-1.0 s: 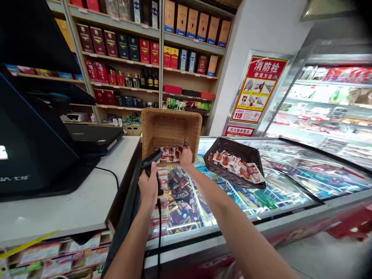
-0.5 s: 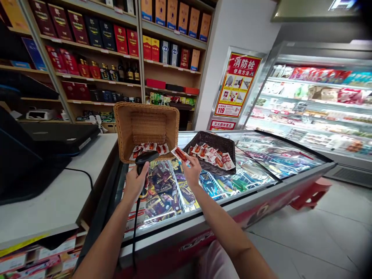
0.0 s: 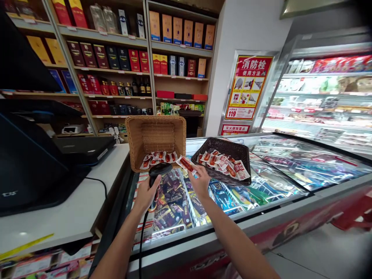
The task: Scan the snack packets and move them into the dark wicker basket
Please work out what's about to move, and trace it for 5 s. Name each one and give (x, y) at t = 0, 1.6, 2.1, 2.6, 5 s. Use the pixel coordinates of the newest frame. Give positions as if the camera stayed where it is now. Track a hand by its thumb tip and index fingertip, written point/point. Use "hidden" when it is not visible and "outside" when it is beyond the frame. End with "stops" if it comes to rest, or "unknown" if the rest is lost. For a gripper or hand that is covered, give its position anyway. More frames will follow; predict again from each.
black handheld barcode scanner: (158, 173) hidden (136, 171) hidden hidden
red and white snack packet: hidden hidden (157, 156) (172, 159) hidden
right hand: (190, 170)/(190, 165) (160, 160)/(162, 158) (159, 159)/(156, 156) (178, 164)/(176, 160) (154, 164)/(156, 159)

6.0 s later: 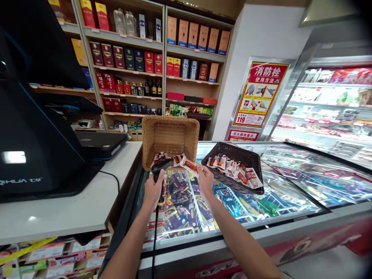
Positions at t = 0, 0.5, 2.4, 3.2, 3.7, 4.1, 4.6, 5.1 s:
black handheld barcode scanner: (160, 168) (173, 170) (140, 167) (153, 166) (159, 166) (170, 171) (178, 174) (179, 174)
red and white snack packet: hidden hidden hidden (182, 159) (185, 172) (197, 168) stops
left hand: (164, 171)/(162, 181) (177, 177)/(171, 185) (142, 169)/(148, 175) (157, 171)/(159, 177) (162, 171)/(161, 182) (174, 176)/(167, 185) (180, 181)/(172, 188) (181, 182)/(172, 188)
right hand: (198, 165)/(195, 166) (206, 164)/(201, 165) (168, 162)/(170, 164) (190, 164)/(189, 167) (189, 170)/(192, 171) (196, 167)/(196, 166) stops

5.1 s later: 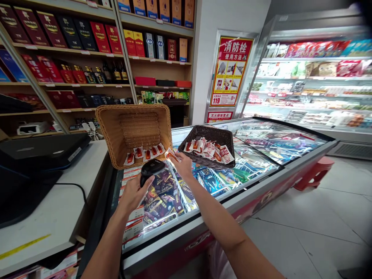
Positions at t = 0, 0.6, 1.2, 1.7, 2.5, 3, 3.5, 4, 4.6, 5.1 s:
black handheld barcode scanner: (151, 169) (111, 165) (107, 168) (124, 167) (148, 166) (148, 166) (140, 164) (105, 169) (112, 170) (147, 169)
red and white snack packet: (154, 151) (154, 151) (149, 153) (168, 150) (179, 154) (178, 154) (214, 144) hidden hidden hidden
red and white snack packet: (148, 154) (148, 154) (148, 154) (148, 154) (148, 154) (148, 154) (148, 154) (148, 154) (151, 154) (180, 157)
left hand: (154, 177)/(146, 185) (121, 168)/(124, 178) (112, 172)/(122, 179) unknown
right hand: (170, 156)/(173, 155) (178, 139)/(180, 135) (156, 153)/(154, 151) (179, 152)/(176, 151) (190, 155)/(186, 154) (189, 156)/(186, 154) (216, 151)/(217, 147) (164, 156)/(163, 154) (152, 157)/(152, 154) (184, 160)/(183, 157)

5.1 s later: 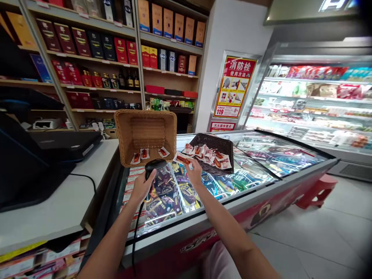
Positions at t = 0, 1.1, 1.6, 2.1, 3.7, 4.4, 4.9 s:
black handheld barcode scanner: (153, 167) hidden (147, 162) hidden (156, 166) (151, 163) (129, 162)
red and white snack packet: (183, 160) (185, 158) (217, 153) hidden hidden hidden hidden
red and white snack packet: (163, 152) (163, 152) (163, 152) (161, 152) (180, 160) (211, 152) (215, 157)
right hand: (186, 163)/(185, 159) (186, 161)/(186, 158) (215, 156)/(217, 151) (162, 158)/(161, 155) (183, 163)/(183, 160) (211, 156)/(214, 154) (207, 158)/(207, 153)

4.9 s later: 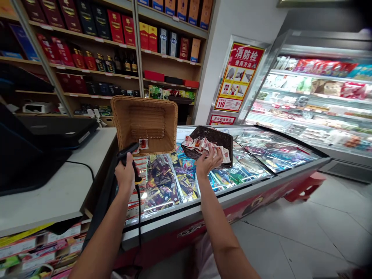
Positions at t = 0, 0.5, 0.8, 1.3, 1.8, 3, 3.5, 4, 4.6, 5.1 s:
black handheld barcode scanner: (127, 153) (110, 155) (117, 155) (148, 155) (153, 155) (147, 154) (117, 154) (128, 153) (153, 157) (155, 156)
red and white snack packet: (134, 149) (134, 149) (140, 151) (174, 151) (175, 148) (213, 146) (220, 155) stops
red and white snack packet: (144, 144) (144, 144) (144, 144) (144, 144) (144, 144) (144, 144) (144, 144) (154, 142) (178, 150) (178, 149)
left hand: (129, 155)/(135, 160) (114, 160)/(127, 161) (121, 158)/(129, 162) (151, 157)/(149, 166) (155, 159)/(153, 169) (150, 157)/(149, 168) (119, 155)/(126, 164) (132, 156)/(137, 164) (156, 160)/(154, 169) (158, 161)/(154, 170)
right hand: (206, 151)/(207, 147) (135, 152)/(139, 154) (148, 148)/(146, 150) (183, 150)/(180, 155) (186, 149)/(183, 150) (214, 145)/(212, 147) (143, 146)/(149, 141) (156, 146)/(156, 141) (182, 153)/(182, 150) (183, 153)/(183, 150)

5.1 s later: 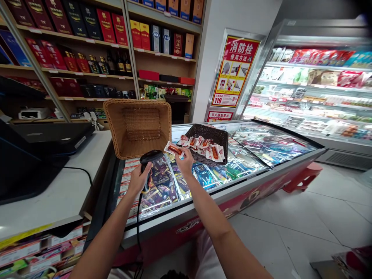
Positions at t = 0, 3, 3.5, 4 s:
black handheld barcode scanner: (149, 158) (138, 156) (139, 155) hidden
tan wicker basket: (138, 128) hidden (268, 134) (264, 138)
left hand: (152, 163)/(150, 172) (140, 159)/(142, 166) (142, 158)/(142, 166) unknown

